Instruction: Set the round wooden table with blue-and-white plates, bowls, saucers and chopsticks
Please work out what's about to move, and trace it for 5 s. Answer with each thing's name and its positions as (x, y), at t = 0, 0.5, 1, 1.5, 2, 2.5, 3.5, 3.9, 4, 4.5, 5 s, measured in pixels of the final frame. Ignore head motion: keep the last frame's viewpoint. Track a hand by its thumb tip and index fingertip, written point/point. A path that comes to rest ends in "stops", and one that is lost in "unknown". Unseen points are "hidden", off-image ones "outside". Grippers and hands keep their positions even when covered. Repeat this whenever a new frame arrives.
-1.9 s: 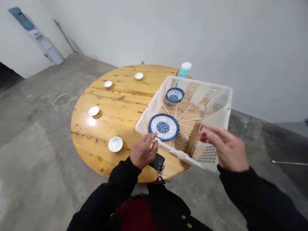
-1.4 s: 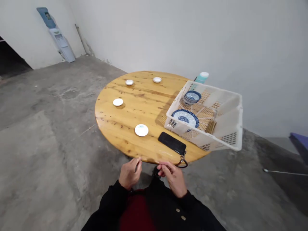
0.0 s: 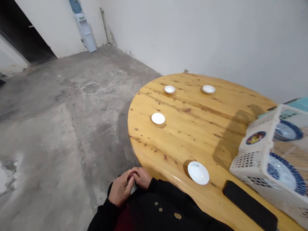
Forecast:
small white saucer: (208, 89) (208, 89) (208, 89) (208, 89) (208, 89) (208, 89) (208, 89) (208, 89) (208, 89) (214, 84) (174, 85)
left hand: (132, 177)/(135, 172) (112, 139)/(116, 139) (108, 116)/(112, 118) (113, 87)/(116, 89) (129, 79)/(131, 82) (132, 73)/(134, 77) (173, 71)/(171, 73) (204, 75)/(199, 75) (208, 76)/(203, 77) (212, 79)/(208, 82) (179, 77)/(177, 77)
right hand: (133, 174)/(129, 176) (120, 142)/(117, 142) (115, 123)/(113, 122) (117, 94)/(116, 95) (130, 90)/(129, 90) (130, 81)/(130, 81) (152, 83)/(152, 84) (154, 80)/(152, 83) (153, 79)/(152, 83) (155, 81)/(152, 83) (171, 77)/(170, 82)

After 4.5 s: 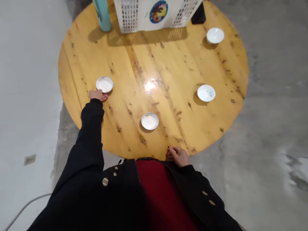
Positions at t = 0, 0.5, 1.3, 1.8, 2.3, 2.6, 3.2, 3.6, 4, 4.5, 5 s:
small white saucer: (104, 85) (149, 118) (151, 120) (149, 120) (157, 134) (167, 146) (232, 170) (246, 162) (256, 127) (232, 100) (214, 92)
left hand: (105, 87)/(106, 91) (140, 119)/(141, 123) (145, 120)/(144, 124) (144, 118)/(141, 121) (152, 131)/(151, 133) (163, 142)/(161, 144) (237, 171)/(230, 170) (252, 162)/(245, 161) (256, 125)/(252, 126) (236, 100)/(233, 102) (220, 93)/(216, 94)
right hand: (169, 148)/(168, 151) (165, 123)/(162, 122) (160, 119)/(161, 121) (158, 118)/(158, 116) (167, 135)/(164, 135) (177, 149)/(173, 147) (255, 179)/(240, 172) (274, 170)/(254, 164) (278, 127)/(262, 127) (254, 94)/(242, 98) (233, 83)/(222, 85)

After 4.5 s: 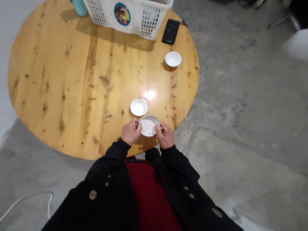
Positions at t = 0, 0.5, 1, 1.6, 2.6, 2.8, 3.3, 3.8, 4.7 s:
small white saucer: (149, 126) (144, 113) (140, 109) (136, 105) (165, 128) (185, 127) (224, 129) (230, 107) (200, 58)
left hand: (140, 125)/(139, 126) (135, 114)/(135, 114) (132, 112)/(131, 110) (131, 108)/(128, 107) (160, 125)/(158, 130) (180, 124)/(178, 130) (221, 125)/(218, 131) (228, 103)/(225, 109) (196, 60)/(193, 62)
right hand: (157, 126)/(155, 127) (152, 110)/(149, 109) (146, 106)/(143, 103) (143, 103)/(141, 99) (171, 129)/(167, 128) (191, 129)/(185, 126) (230, 130)/(220, 128) (235, 108)/(224, 107) (206, 53)/(197, 57)

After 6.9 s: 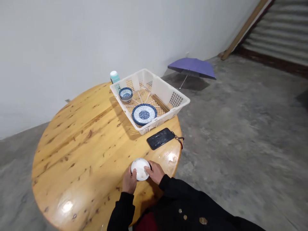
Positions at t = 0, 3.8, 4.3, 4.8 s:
small white saucer: (141, 169) (142, 92) (141, 90) (143, 89)

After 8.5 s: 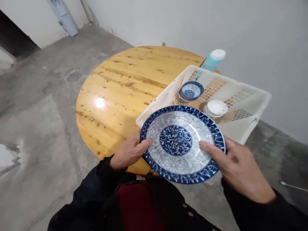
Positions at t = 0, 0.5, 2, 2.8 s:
blue-and-white patterned plate: (179, 142) (111, 179) (82, 130) (75, 116)
left hand: (154, 141)/(159, 137) (92, 178)/(101, 171) (74, 125)/(82, 125) (70, 109)/(78, 110)

